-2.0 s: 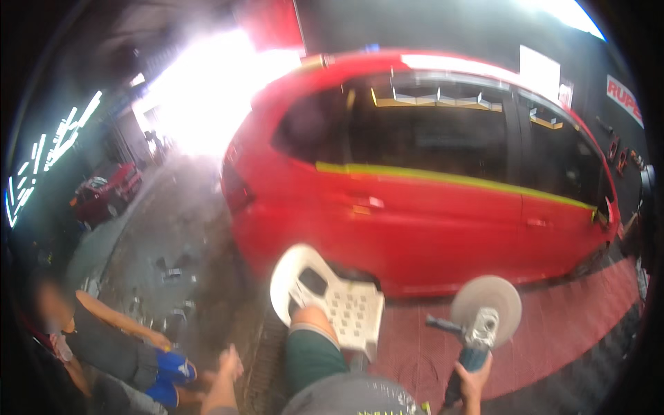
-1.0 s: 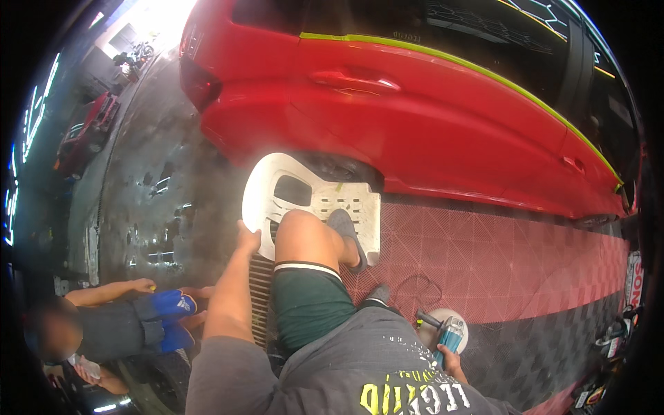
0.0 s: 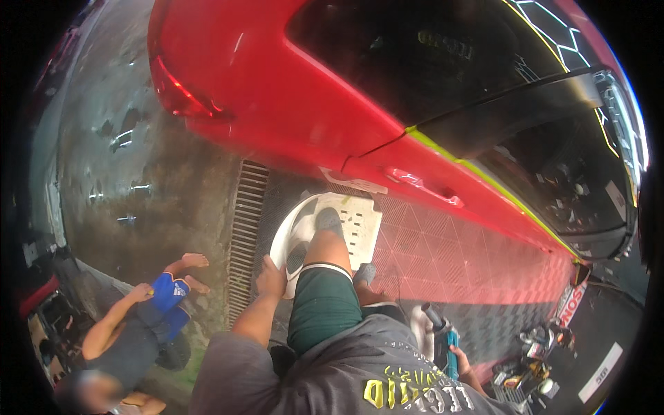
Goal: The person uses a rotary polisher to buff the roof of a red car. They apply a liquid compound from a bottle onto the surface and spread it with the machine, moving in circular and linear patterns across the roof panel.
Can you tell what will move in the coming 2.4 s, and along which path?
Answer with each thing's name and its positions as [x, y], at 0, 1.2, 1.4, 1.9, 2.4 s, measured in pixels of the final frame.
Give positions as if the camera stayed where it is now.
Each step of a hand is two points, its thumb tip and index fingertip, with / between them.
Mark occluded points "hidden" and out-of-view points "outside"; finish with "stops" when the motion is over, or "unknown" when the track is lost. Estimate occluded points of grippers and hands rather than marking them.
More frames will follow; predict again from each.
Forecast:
teal rotary polisher with wool pad: [444, 340] [500, 331] [525, 314] [517, 274] [617, 262]
left hand: [285, 266]/[268, 260] [433, 237]/[428, 219] [527, 324]/[556, 273] [460, 303]/[471, 252] unknown
right hand: [453, 346]/[440, 351] [473, 366]/[482, 343] [483, 363]/[515, 327] [499, 368]/[558, 300] [531, 348]/[556, 322]

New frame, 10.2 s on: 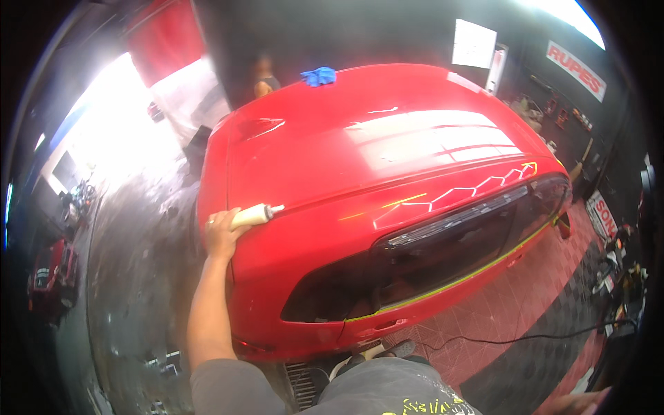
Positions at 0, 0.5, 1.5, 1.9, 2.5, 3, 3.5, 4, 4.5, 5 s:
teal rotary polisher with wool pad: hidden hidden hidden [210, 320] [337, 286] [405, 188] [480, 152] [471, 140] [440, 142] [415, 147]
left hand: [251, 227]/[241, 209] [285, 220]/[250, 187] [528, 392]/[568, 272] [188, 392]/[184, 232] [314, 394]/[364, 220] [433, 237]/[432, 194] [495, 165]/[491, 159] [480, 139]/[481, 142] [447, 140]/[448, 140] [414, 147]/[424, 148]

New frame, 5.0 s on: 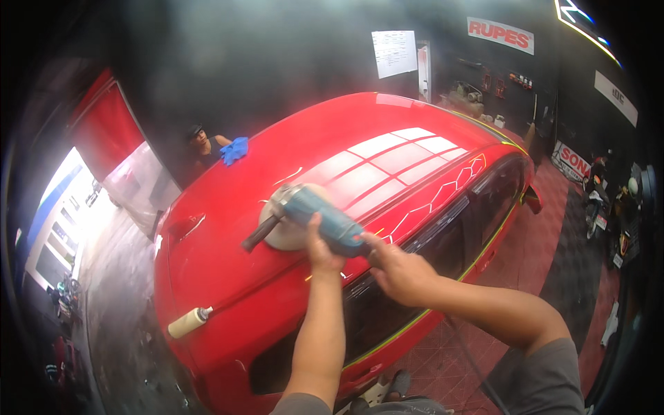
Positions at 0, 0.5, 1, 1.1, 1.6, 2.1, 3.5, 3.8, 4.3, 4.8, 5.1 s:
teal rotary polisher with wool pad: [311, 216] [365, 177] [324, 202] [313, 209] [324, 206] [372, 147] [331, 174] [384, 157] [325, 174] [254, 218] [287, 209]
left hand: [313, 214]/[329, 207] [329, 254]/[322, 253] [255, 289]/[249, 294] [255, 290]/[250, 295] [246, 270]/[245, 284] [252, 273]/[248, 290] [254, 272]/[252, 286] [255, 271]/[252, 285] [254, 271]/[252, 285] [250, 273]/[247, 288] [248, 272]/[244, 287]
right hand: [371, 270]/[368, 238] [415, 225]/[411, 193] [383, 241]/[375, 207] [374, 249]/[368, 211] [384, 249]/[382, 207] [409, 177]/[414, 163] [385, 199]/[388, 179] [426, 189]/[434, 172] [372, 201]/[383, 185] [290, 259]/[291, 245] [307, 257]/[316, 246]

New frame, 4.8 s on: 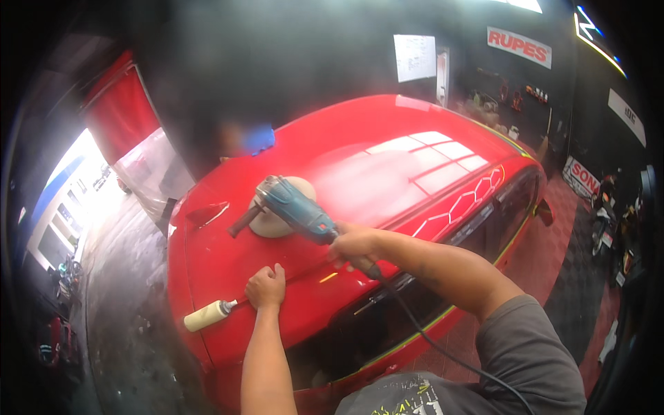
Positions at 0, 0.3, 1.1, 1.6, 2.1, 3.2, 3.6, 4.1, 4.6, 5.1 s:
teal rotary polisher with wool pad: [290, 209] [329, 201] [331, 230] [289, 258] [324, 246] [324, 261] [472, 205] [457, 217] [344, 276] [382, 261]
left hand: [277, 266]/[272, 281] [275, 264]/[270, 280] [305, 245]/[322, 246] [283, 271]/[306, 266] [320, 263]/[340, 258] [305, 248]/[334, 237] [471, 185]/[474, 186] [453, 191]/[455, 197] [336, 249]/[349, 243] [380, 234]/[392, 231]
right hand: [327, 253]/[326, 239] [348, 252]/[355, 241] [356, 258]/[359, 270] [305, 315]/[318, 302] [333, 309]/[343, 296] [382, 306]/[377, 278] [514, 246]/[512, 230] [525, 232]/[516, 228] [426, 290]/[425, 278] [470, 284]/[464, 271]

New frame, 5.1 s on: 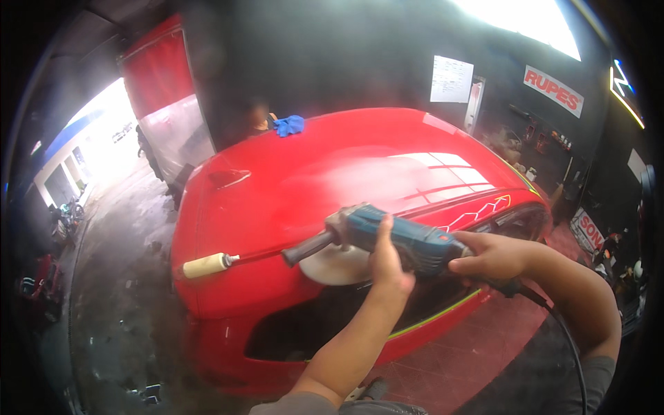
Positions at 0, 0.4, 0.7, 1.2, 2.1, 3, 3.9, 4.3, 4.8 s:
teal rotary polisher with wool pad: [379, 238] [435, 223] [373, 236] [347, 249] [436, 225] [413, 200] [388, 201] [379, 201] [379, 199]
left hand: [382, 217]/[393, 219] [435, 200]/[440, 207] [371, 213]/[383, 215] [346, 231]/[362, 230] [436, 206]/[443, 210] [420, 198]/[427, 201] [395, 200]/[402, 201] [386, 200]/[394, 203] [381, 199]/[391, 202]
right hand: [451, 268]/[449, 260] [492, 247]/[485, 239] [443, 260]/[440, 252] [418, 284]/[414, 261] [490, 258]/[485, 245] [448, 234]/[445, 264] [416, 233]/[409, 260] [407, 235]/[398, 262] [402, 235]/[389, 256]

